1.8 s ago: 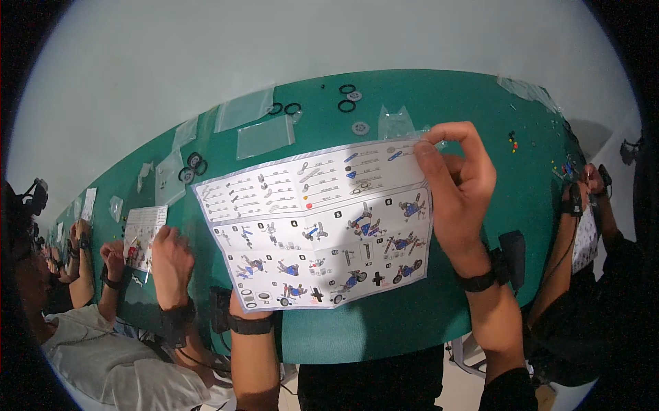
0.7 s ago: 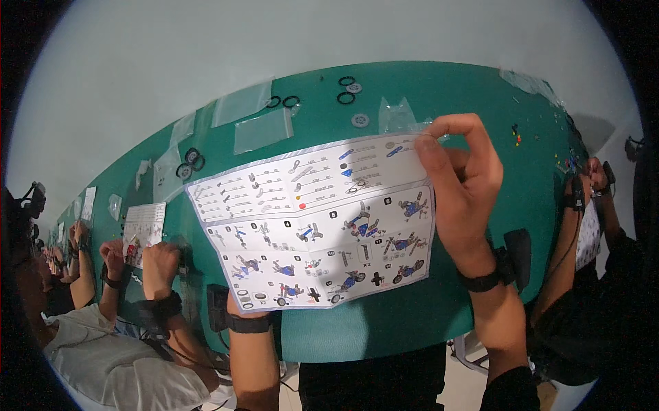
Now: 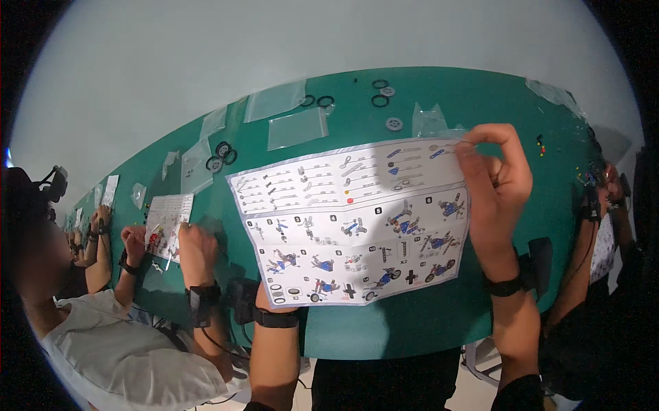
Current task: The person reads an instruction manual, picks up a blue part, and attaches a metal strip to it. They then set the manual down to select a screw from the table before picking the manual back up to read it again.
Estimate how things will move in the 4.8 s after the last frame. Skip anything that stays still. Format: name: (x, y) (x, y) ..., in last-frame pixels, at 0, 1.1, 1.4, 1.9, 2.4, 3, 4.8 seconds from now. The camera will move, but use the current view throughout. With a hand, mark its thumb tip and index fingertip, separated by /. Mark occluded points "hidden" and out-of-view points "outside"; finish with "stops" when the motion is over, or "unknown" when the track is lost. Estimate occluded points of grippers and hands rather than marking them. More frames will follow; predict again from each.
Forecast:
white instruction sheet: (354, 222) (351, 221) (356, 219) (360, 214) (360, 216) (361, 213) (366, 213)

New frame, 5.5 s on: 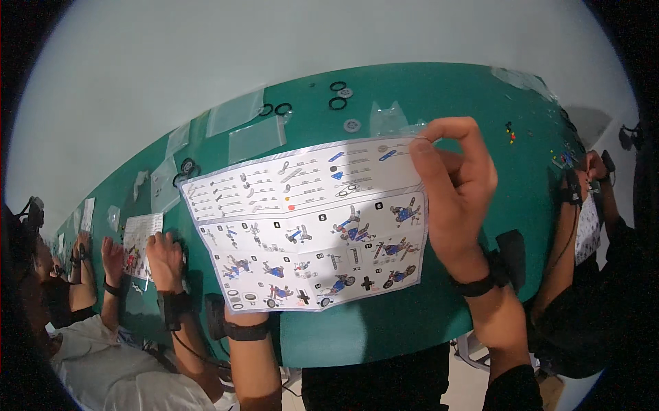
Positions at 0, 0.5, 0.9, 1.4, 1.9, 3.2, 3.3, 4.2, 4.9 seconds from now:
white instruction sheet: (305, 227) (301, 230) (296, 229) (314, 233) (328, 230) (315, 221) stops
left hand: (229, 248)/(241, 231) (230, 250)/(243, 233) (228, 247)/(241, 230) (246, 240)/(263, 223) (249, 214)/(269, 197) (241, 231)/(264, 208) (240, 233)/(263, 210) (237, 252)/(257, 230) (233, 256)/(253, 233)
right hand: (415, 144)/(426, 139) (414, 145)/(424, 140) (411, 144)/(419, 139) (426, 146)/(433, 143) (430, 146)/(436, 141) (424, 128)/(430, 128) (422, 128)/(428, 128) (430, 130)/(433, 132) (423, 129)/(423, 133)

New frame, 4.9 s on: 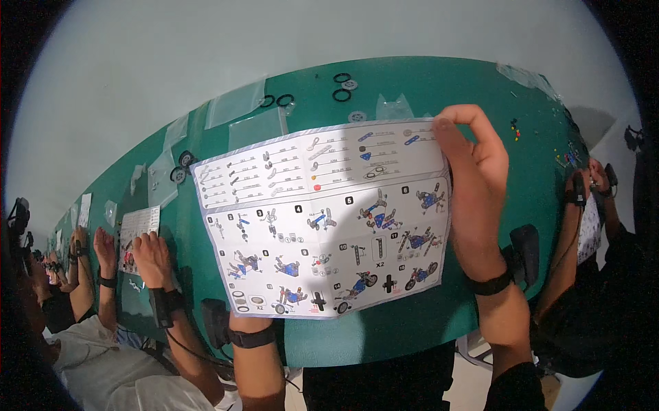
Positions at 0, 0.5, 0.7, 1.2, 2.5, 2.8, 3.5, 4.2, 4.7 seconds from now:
left hand: (231, 252)/(253, 229) (229, 251)/(251, 226) (228, 251)/(249, 225) (226, 256)/(247, 229) (220, 262)/(242, 233) (218, 262)/(238, 234) (219, 266)/(238, 240) (222, 266)/(242, 241) (221, 269)/(241, 245)

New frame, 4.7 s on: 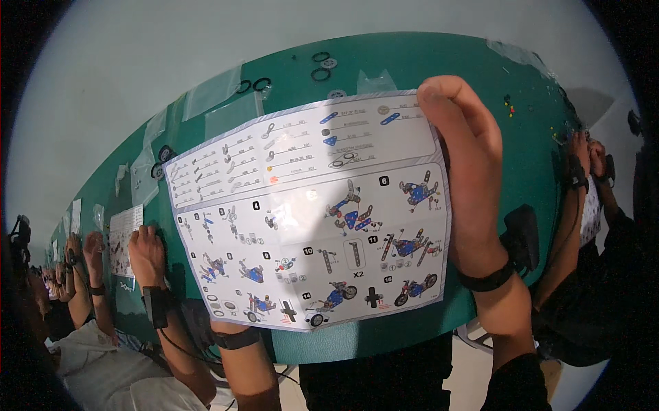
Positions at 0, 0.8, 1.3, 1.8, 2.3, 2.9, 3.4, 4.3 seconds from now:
white instruction sheet: (292, 210) (294, 213) (291, 215) (302, 238) (318, 234) (316, 233) (307, 234) (359, 289)
blue and metal model assembly: hidden hidden hidden (246, 176) (233, 193) (241, 188) (234, 188) (199, 200)
left hand: (201, 266)/(219, 240) (204, 264)/(223, 239) (217, 250)/(240, 225) (241, 201)/(247, 186) (249, 192)/(244, 177) (248, 197)/(258, 181) (239, 202)/(251, 182) (179, 195)/(183, 188)
right hand: (428, 96)/(419, 99) (423, 99)/(415, 100) (411, 100)/(408, 104) (408, 121)/(413, 126) (405, 122)/(410, 128) (407, 120)/(410, 122) (404, 120)/(408, 124) (379, 194)/(392, 190)

